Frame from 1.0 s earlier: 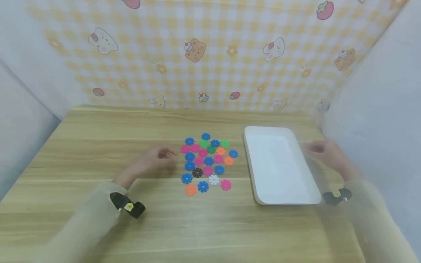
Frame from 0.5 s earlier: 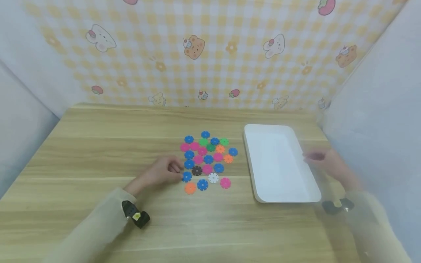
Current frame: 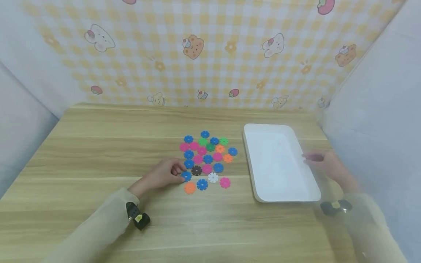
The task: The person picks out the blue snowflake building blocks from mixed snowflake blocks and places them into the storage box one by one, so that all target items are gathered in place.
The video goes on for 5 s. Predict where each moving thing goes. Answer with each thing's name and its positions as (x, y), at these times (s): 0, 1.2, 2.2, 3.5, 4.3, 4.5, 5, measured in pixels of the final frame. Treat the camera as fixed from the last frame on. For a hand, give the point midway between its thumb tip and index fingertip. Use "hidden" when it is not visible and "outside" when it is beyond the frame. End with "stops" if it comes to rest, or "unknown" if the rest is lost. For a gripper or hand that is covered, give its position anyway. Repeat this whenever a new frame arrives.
blue snowflake block: (187, 176) (192, 172) (259, 164) (260, 170) stops
left hand: (182, 177) (188, 168) (259, 160) (263, 166) (260, 152) (245, 142) (233, 150)

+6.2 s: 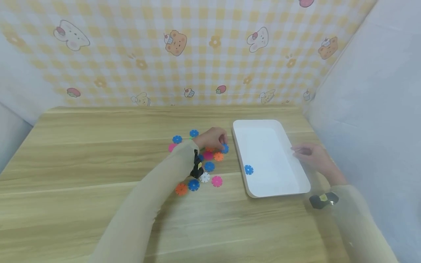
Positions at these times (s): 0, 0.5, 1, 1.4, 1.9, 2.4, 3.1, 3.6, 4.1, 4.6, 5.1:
blue snowflake block: (224, 148) (238, 146) (251, 151) (251, 154) (247, 156) (246, 159) stops
left hand: (223, 147) (237, 143) (251, 147) (252, 150) (249, 153) (247, 155) (246, 137) (211, 134) (203, 139) stops

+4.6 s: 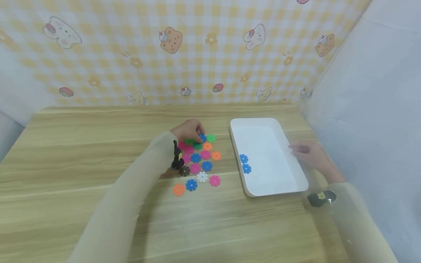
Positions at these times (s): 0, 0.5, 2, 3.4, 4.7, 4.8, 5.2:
blue snowflake block: (203, 138) (203, 138) (247, 143) (242, 145) (241, 150) stops
left hand: (200, 138) (201, 135) (246, 140) (244, 141) (245, 139) (246, 133) (224, 126)

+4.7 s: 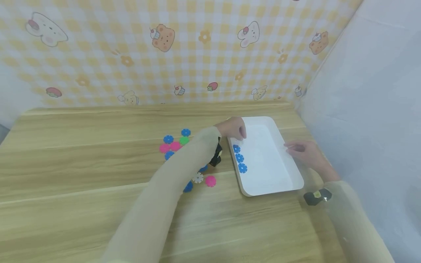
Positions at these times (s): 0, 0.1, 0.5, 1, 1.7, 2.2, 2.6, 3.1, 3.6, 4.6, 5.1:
blue snowflake block: (186, 132) (186, 132) (186, 132) (186, 132) (186, 133) (187, 131) (195, 128) (220, 131) (240, 133) (236, 137) (234, 140)
left hand: (240, 138) (241, 133) (219, 125) (183, 128) (182, 133) (183, 128) (192, 125) (217, 128) (238, 129) (236, 134) (233, 135)

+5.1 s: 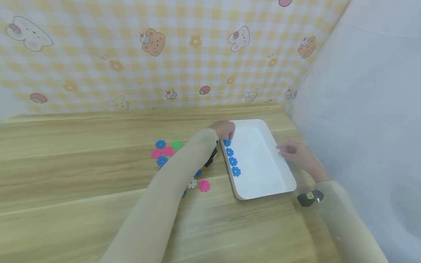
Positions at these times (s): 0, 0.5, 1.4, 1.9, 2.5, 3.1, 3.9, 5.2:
blue snowflake block: (160, 145) (160, 145) (160, 145) (160, 145) (159, 144) (161, 142) (217, 133) (224, 131)
left hand: (226, 138) (230, 137) (177, 128) (157, 145) (155, 145) (157, 138) (214, 130) (224, 127)

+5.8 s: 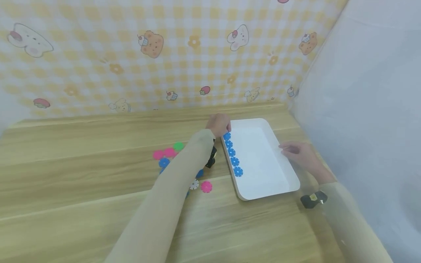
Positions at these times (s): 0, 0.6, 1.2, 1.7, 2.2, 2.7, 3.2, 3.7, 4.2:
blue snowflake block: (185, 165) (185, 165) (185, 165) (185, 165) (185, 165) (185, 164) (186, 166) (207, 162) (244, 160)
left hand: (227, 130) (226, 129) (223, 126) (198, 147) (182, 165) (181, 166) (182, 165) (204, 160) (242, 157)

